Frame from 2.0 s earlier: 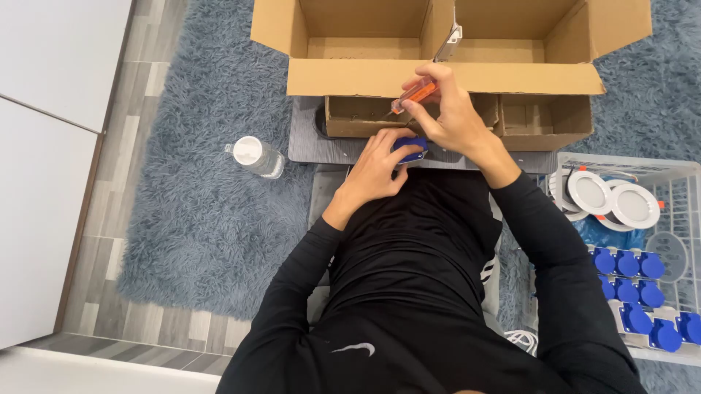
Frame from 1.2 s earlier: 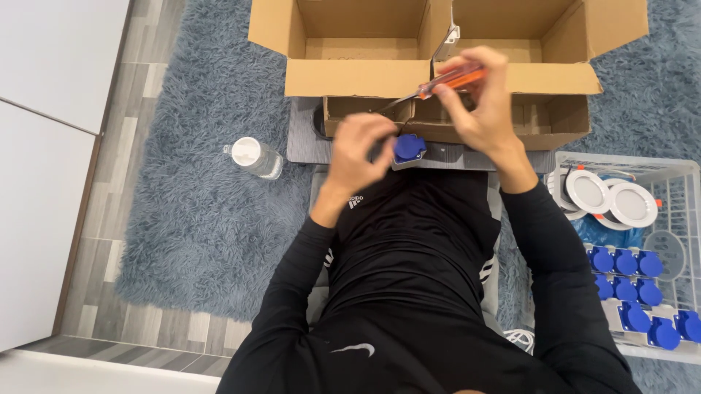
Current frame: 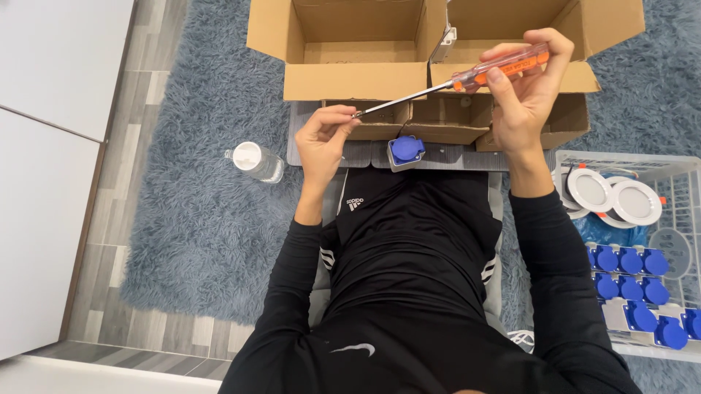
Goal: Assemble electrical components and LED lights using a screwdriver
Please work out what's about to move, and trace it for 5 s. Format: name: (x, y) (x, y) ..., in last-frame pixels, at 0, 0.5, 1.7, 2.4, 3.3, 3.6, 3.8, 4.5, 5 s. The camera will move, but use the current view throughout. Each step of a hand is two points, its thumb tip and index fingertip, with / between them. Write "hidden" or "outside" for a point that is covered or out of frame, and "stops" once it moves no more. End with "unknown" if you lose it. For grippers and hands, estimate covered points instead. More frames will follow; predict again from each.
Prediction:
orange-handled screwdriver: (462, 81) (462, 83) (380, 93) (392, 83) (386, 85) (395, 105) (394, 105) (399, 97) (400, 100)
left hand: (355, 123)/(350, 122) (361, 132)/(352, 132) (396, 99)/(359, 67) (408, 92)/(384, 49) (395, 83)/(380, 59) (390, 86)/(387, 82) (391, 85)/(389, 83) (403, 80)/(413, 53) (404, 84)/(411, 51)
right hand: (490, 72)/(531, 38) (491, 69)/(528, 32) (397, 159)/(407, 147) (394, 163)/(404, 151) (406, 166)/(414, 155) stops

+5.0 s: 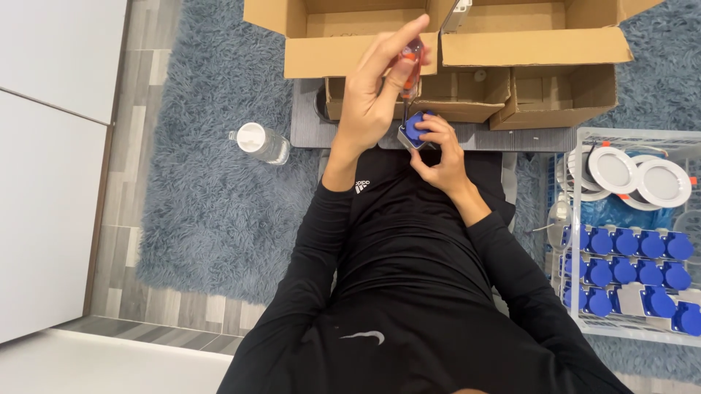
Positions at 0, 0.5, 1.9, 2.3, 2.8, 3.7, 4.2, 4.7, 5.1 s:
orange-handled screwdriver: (410, 79) (413, 80) (416, 79) (417, 73) (411, 75) (421, 82) (349, 58) (359, 78) (372, 82)
blue and white industrial socket: (415, 130) (414, 130) (416, 131) (416, 130) (416, 129) (428, 129) (431, 130) (426, 132) (424, 134)
left hand: (414, 61)/(422, 23) (419, 67)/(430, 33) (439, 88)/(440, 45) (434, 80)/(438, 40) (432, 79)/(432, 38) (424, 90)/(418, 39) (349, 58)/(302, 19) (361, 80)/(329, 39) (377, 85)/(343, 44)

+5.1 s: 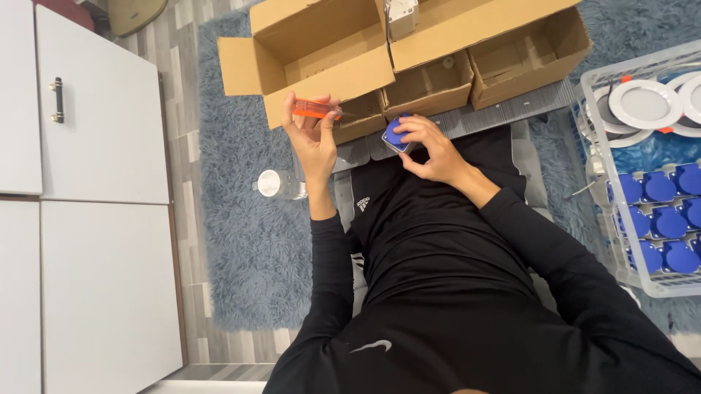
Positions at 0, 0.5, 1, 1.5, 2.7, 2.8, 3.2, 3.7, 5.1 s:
orange-handled screwdriver: (326, 112) (309, 117) (289, 149) (307, 147) (311, 149) (303, 153) (294, 144) (324, 130) (342, 122)
blue and white industrial socket: (398, 135) (400, 137) (397, 131) (397, 131) (397, 131) (397, 131) (389, 131) (389, 133) (382, 138)
left hand: (333, 112)/(288, 92) (317, 117)/(272, 103) (289, 146)/(211, 144) (306, 149)/(229, 137) (317, 155)/(239, 143) (312, 155)/(235, 144) (305, 144)/(238, 133) (343, 130)/(286, 109) (366, 124)/(346, 95)
right hand: (397, 152)/(400, 140) (398, 153)/(402, 140) (410, 138)/(405, 114) (411, 141)/(406, 128) (405, 147)/(409, 126) (401, 153)/(407, 121) (405, 144)/(388, 137) (398, 147)/(388, 134) (395, 150)/(382, 136)

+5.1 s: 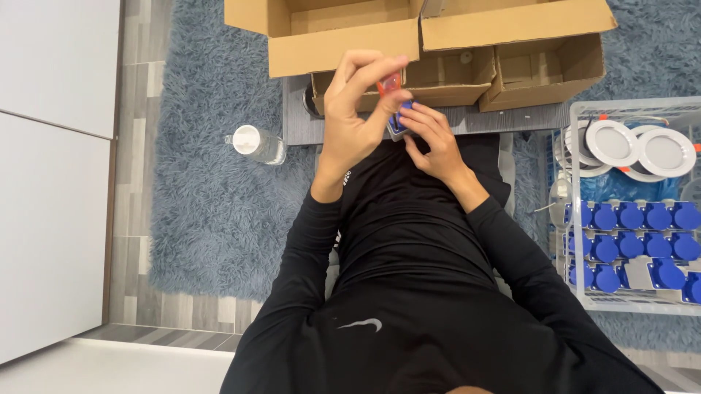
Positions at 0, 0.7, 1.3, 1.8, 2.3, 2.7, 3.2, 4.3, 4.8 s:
orange-handled screwdriver: (390, 88) (398, 98) (398, 98) (398, 101) (399, 98) (396, 102) (397, 103) (402, 113) (392, 118)
left hand: (411, 98)/(405, 60) (399, 92)/(412, 63) (412, 105)/(418, 75) (402, 99)/(419, 72) (412, 107)/(420, 73) (412, 113)/(418, 74) (404, 108)/(414, 75) (414, 114)/(423, 82) (414, 123)/(410, 78)

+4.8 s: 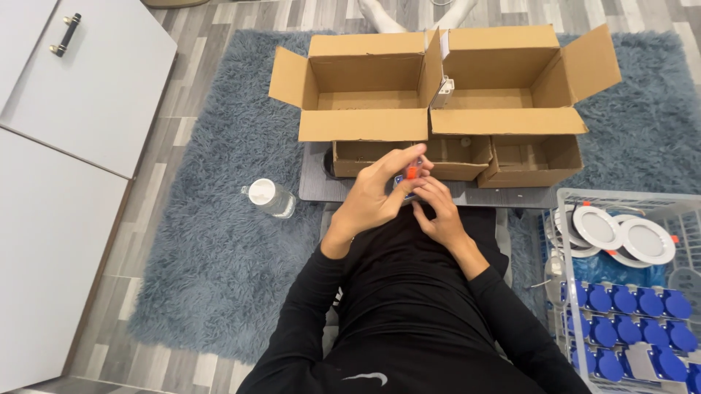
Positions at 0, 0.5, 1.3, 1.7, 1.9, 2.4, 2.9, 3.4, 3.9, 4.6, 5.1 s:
orange-handled screwdriver: (413, 172) (417, 244) (424, 246) (440, 242) stops
blue and white industrial socket: (402, 186) (412, 187) (426, 199) (444, 209) (431, 216) (427, 214) (420, 218) (423, 221) (426, 220) (426, 225) (421, 228)
left hand: (426, 182)/(426, 145) (428, 263)/(443, 238) (434, 257)/(439, 248) (405, 207)/(418, 206) (397, 199)/(417, 198) (416, 225)/(414, 191) (414, 221)/(418, 200) (418, 236)/(417, 200) (421, 243)/(419, 202) (422, 247)/(422, 209) (413, 230)/(417, 205)
right hand: (411, 200)/(411, 186) (410, 199)/(418, 180) (420, 206)/(437, 177) (440, 221)/(454, 188) (431, 236)/(442, 199) (429, 230)/(437, 195) (423, 241)/(433, 198) (424, 237)/(431, 207) (428, 233)/(433, 208) (430, 236)/(435, 204) (421, 245)/(427, 211)

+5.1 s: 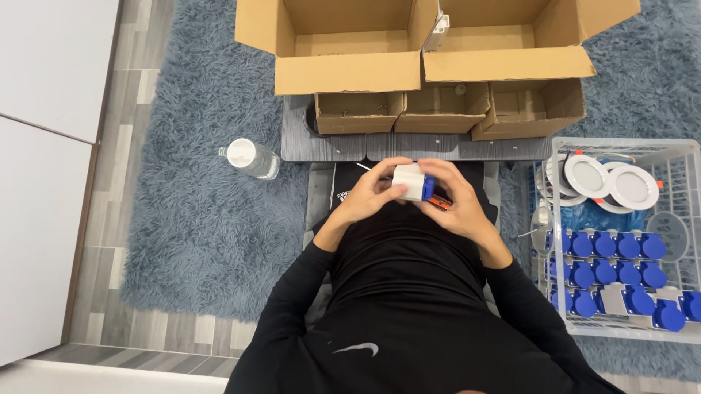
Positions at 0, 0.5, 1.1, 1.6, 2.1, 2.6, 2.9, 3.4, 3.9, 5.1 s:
orange-handled screwdriver: (434, 199) (434, 199) (434, 199) (434, 199) (434, 199) (434, 199) (434, 199) (402, 190) (404, 191) (409, 198)
blue and white industrial socket: (413, 184) (415, 182) (413, 183) (416, 179) (414, 181) (418, 184) (420, 187) (642, 209) (676, 278) (624, 291)
left hand: (405, 186)/(409, 158) (413, 207)/(410, 158) (406, 187)/(408, 161) (411, 202)/(410, 167) (411, 200)/(407, 158) (412, 205)/(411, 169) (415, 207)/(413, 169) (409, 203)/(411, 185) (407, 202)/(409, 185) (406, 202)/(405, 192)
right hand: (413, 203)/(421, 166) (421, 191)/(425, 160) (415, 202)/(424, 161) (427, 187)/(428, 157) (416, 199)/(424, 164) (416, 202)/(422, 166) (419, 205)/(424, 170) (625, 217)/(656, 196) (656, 273)/(693, 271) (625, 291)/(641, 282)

